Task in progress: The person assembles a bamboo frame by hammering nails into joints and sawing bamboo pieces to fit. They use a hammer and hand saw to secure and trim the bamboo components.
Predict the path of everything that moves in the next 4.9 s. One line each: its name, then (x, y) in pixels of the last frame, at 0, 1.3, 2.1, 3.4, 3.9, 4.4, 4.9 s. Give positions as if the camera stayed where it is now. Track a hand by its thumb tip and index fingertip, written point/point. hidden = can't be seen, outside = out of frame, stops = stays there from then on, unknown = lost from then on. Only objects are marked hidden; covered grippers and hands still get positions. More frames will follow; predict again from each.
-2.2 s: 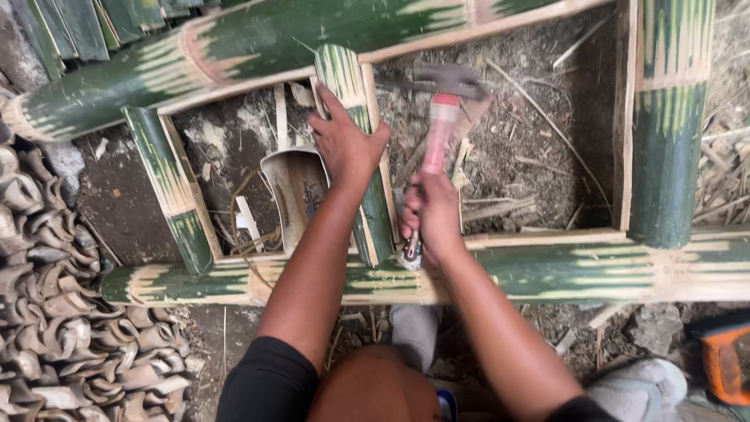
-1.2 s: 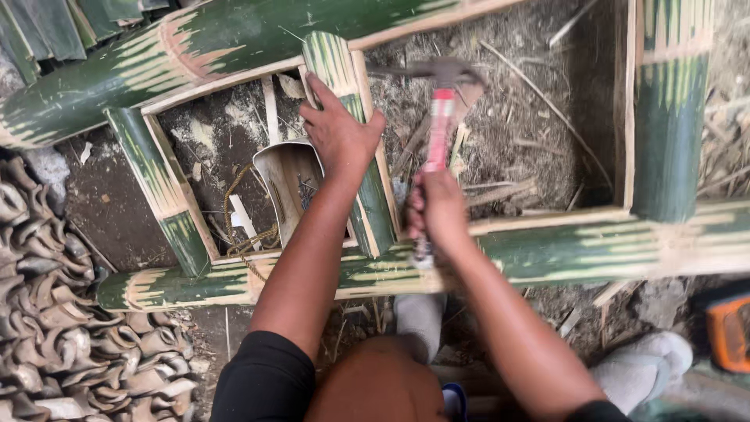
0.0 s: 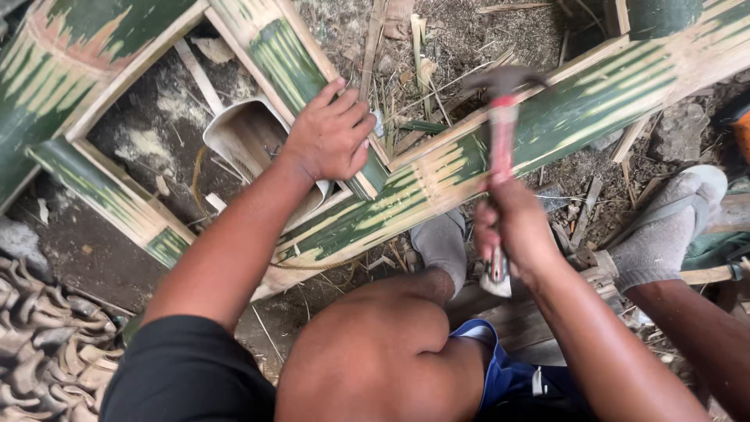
claw hammer with red handle: (502, 152) (530, 133) (471, 164) (533, 61) (611, 61) (401, 124) (443, 93)
left hand: (362, 140)/(369, 114) (359, 145)/(365, 96) (359, 148)/(365, 101) (373, 179)/(379, 145) stops
right hand: (501, 173)/(486, 187) (507, 171)/(492, 182) (464, 186)/(456, 201) (530, 118)/(492, 139) (534, 126)/(494, 137) (427, 163)/(420, 192) (450, 150)/(426, 172)

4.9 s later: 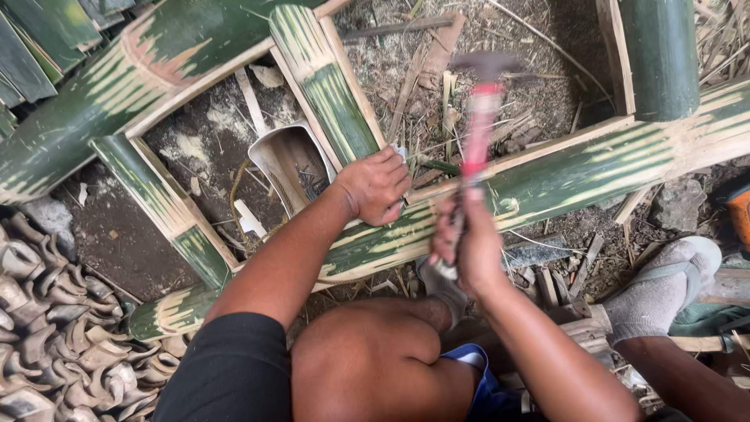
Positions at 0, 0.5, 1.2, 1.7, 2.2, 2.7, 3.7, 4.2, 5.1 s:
claw hammer with red handle: (477, 143) (576, 143) (470, 185) (379, 209) (397, 203) (400, 202) (384, 206) (385, 211) (464, 197)
left hand: (396, 204)/(402, 176) (396, 205)/(401, 178) (377, 202)/(381, 187) (327, 217)/(323, 203) (335, 187)/(328, 174) (323, 200)/(321, 182) (311, 186)/(290, 163) (313, 187)/(303, 176) (299, 199)/(304, 191)
right hand: (476, 194)/(450, 211) (511, 188)/(479, 201) (482, 232)/(470, 255) (396, 260)/(406, 274) (411, 255)/(417, 267) (414, 253)/(421, 264) (400, 254)/(410, 265) (400, 257)/(411, 268) (469, 251)/(467, 263)

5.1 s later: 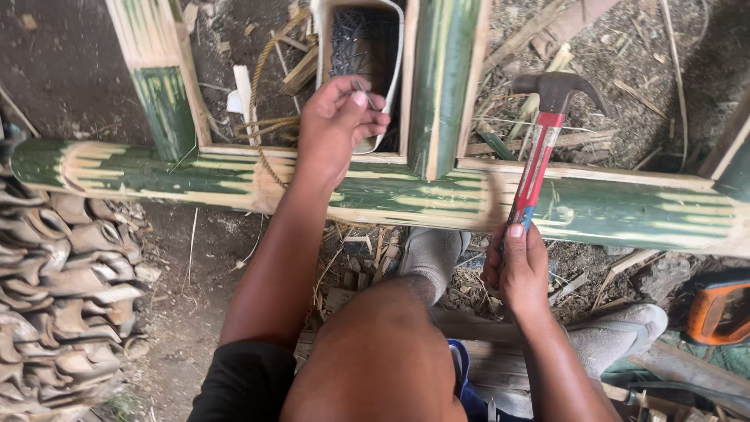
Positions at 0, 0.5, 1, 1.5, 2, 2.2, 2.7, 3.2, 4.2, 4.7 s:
claw hammer with red handle: (534, 170) (542, 177) (558, 162) (576, 161) (537, 163) (676, 201) (705, 232) (571, 174) (680, 203) (731, 245)
small metal nail: (367, 97) (506, 75) (495, 90) (492, 89) (493, 88) hidden hidden hidden hidden hidden
left hand: (359, 94)/(367, 88) (501, 83)/(506, 71) (486, 88)/(487, 93) (483, 87)/(483, 92) (486, 86)/(489, 92) (481, 82)/(485, 86) (478, 48)/outside (474, 47)/outside (482, 41)/outside (483, 39)/outside
right hand: (517, 225)/(500, 235) (526, 236)/(504, 246) (541, 224)/(521, 235) (549, 223)/(525, 232) (540, 225)/(520, 241) (622, 245)/(583, 240) (616, 250)/(568, 242) (565, 227)/(529, 238) (624, 245)/(578, 244) (625, 256)/(579, 238)

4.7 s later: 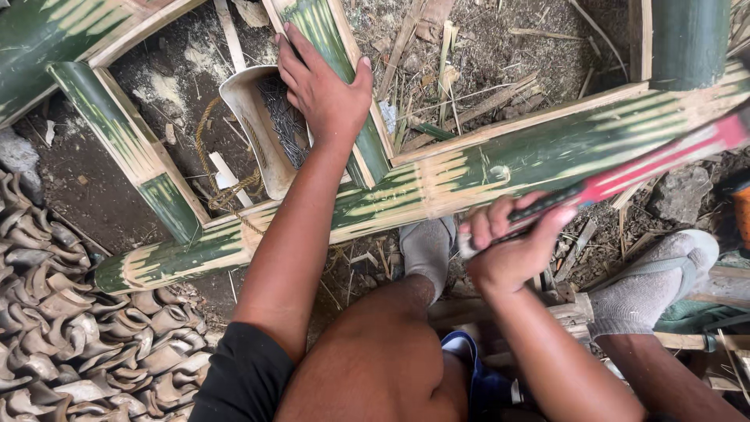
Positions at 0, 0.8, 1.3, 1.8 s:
claw hammer with red handle: (639, 170) (499, 160) (414, 139) (396, 143)
left hand: (363, 64)/(284, 26) (363, 65)/(283, 28) (334, 147)/(324, 132) (313, 169)/(312, 154)
right hand: (541, 212)/(497, 208) (478, 199)/(452, 212) (427, 198)/(419, 223) (408, 199)/(409, 220)

